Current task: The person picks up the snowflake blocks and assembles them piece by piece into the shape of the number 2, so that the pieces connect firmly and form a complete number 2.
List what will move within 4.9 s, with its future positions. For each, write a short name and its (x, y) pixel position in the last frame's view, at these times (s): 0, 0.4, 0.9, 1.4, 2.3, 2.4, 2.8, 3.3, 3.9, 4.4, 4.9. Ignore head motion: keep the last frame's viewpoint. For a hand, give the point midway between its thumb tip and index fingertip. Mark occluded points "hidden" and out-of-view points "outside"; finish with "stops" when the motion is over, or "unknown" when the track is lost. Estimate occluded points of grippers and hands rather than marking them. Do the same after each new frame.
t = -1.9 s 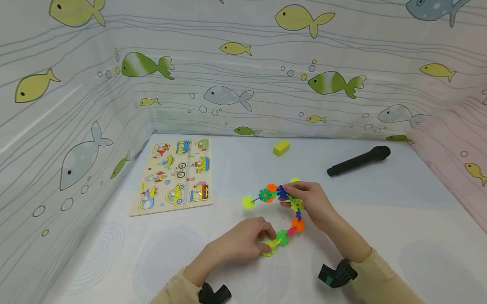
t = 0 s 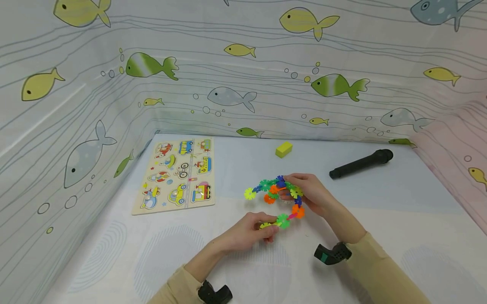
multicolored snowflake block chain: (296, 193) (295, 191) (284, 180) (282, 177) (283, 172) (284, 172) (291, 172) (289, 170) (282, 168) (273, 166) (275, 168)
blue snowflake block: hidden hidden hidden (296, 209) (266, 235) (266, 234) (267, 234) (269, 235) (269, 231) stops
left hand: (276, 228) (274, 225) (268, 216) (265, 213) (268, 211) (271, 212) (279, 214) (280, 215) (277, 213) stops
right hand: (279, 179) (282, 176) (287, 195) (289, 208) (264, 233) (264, 233) (265, 231) (267, 232) (260, 233) stops

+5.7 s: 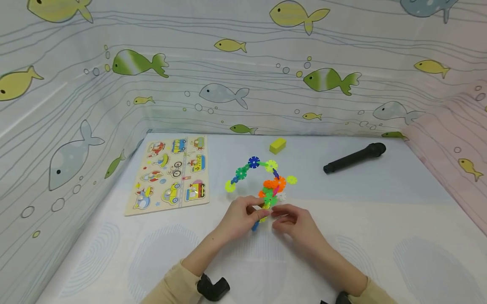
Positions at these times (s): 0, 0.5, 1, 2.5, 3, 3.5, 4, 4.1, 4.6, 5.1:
multicolored snowflake block chain: (271, 165) (272, 167) (276, 165) (268, 159) (271, 160) (269, 158) (263, 156) (266, 157) (261, 157) (259, 160)
blue snowflake block: (256, 225) (252, 225) hidden (262, 221) (262, 222) (262, 220) (262, 218) (262, 219) (263, 218) (267, 222)
white snowflake block: (282, 197) (280, 197) (280, 205) (257, 233) (257, 233) (258, 231) (259, 229) (259, 230) (260, 229) (263, 233)
left hand: (264, 209) (263, 207) (261, 203) (267, 203) (268, 205) (268, 203) (268, 202) (269, 203) (266, 199) (271, 206)
right hand: (267, 217) (277, 199) (278, 208) (256, 235) (256, 234) (256, 231) (257, 230) (257, 230) (256, 230) (262, 232)

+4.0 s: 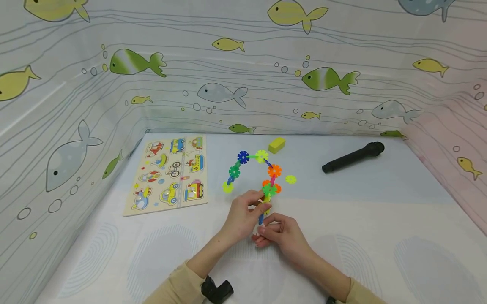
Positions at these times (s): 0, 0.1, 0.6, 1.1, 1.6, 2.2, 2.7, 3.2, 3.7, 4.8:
multicolored snowflake block chain: (262, 156) (265, 157) (260, 157) (258, 160) (259, 161) (278, 172) (278, 171) (269, 168) stops
white snowflake block: (257, 230) (257, 231) (258, 230) (262, 233) (256, 233) hidden hidden (242, 232) hidden (239, 230)
orange snowflake block: (276, 188) (276, 188) (276, 188) (276, 188) (276, 188) (276, 188) (276, 188) (277, 187) (271, 202) (247, 225)
left hand: (267, 202) (267, 203) (265, 199) (269, 206) (264, 202) (266, 211) (263, 207) (256, 202) (253, 199) (252, 199)
right hand: (255, 230) (255, 230) (255, 230) (261, 232) (257, 230) (271, 207) (271, 205) (273, 189) (270, 204) (247, 230)

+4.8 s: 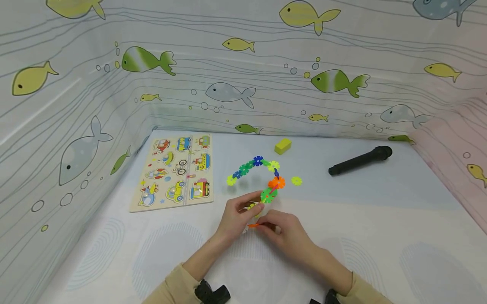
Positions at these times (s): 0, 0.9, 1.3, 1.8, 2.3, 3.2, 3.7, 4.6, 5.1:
yellow snowflake block: (297, 181) (297, 181) (297, 181) (297, 181) (297, 180) (279, 210) (266, 222) stops
right hand: (253, 230) (251, 231) (250, 232) (272, 206) (292, 182) (274, 213) (262, 221) (263, 224) (262, 225)

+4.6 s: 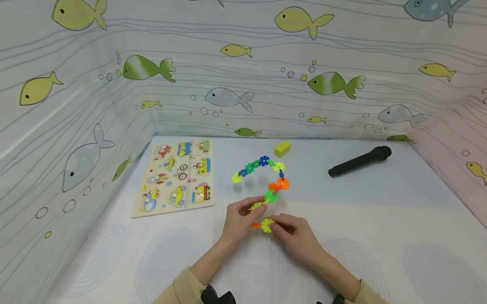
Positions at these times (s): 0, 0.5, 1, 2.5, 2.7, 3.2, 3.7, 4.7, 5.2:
yellow snowflake block: (268, 225) (266, 227) (265, 226) (259, 226) stops
orange snowflake block: (273, 187) (273, 187) (273, 187) (273, 187) (273, 187) (274, 188) (277, 189) (276, 220) (272, 221)
right hand: (263, 226) (263, 227) (263, 231) (268, 216) (276, 201) (272, 188) (275, 191) (270, 223) (268, 229)

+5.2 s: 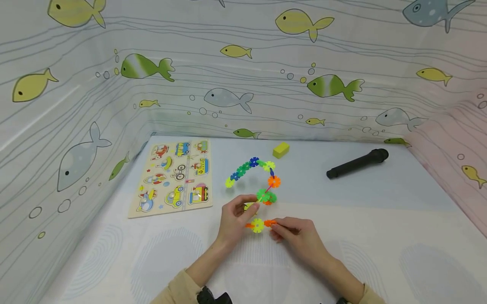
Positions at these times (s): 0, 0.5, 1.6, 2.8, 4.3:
right hand: (267, 231) (267, 232) (265, 228) (264, 233) (268, 199)

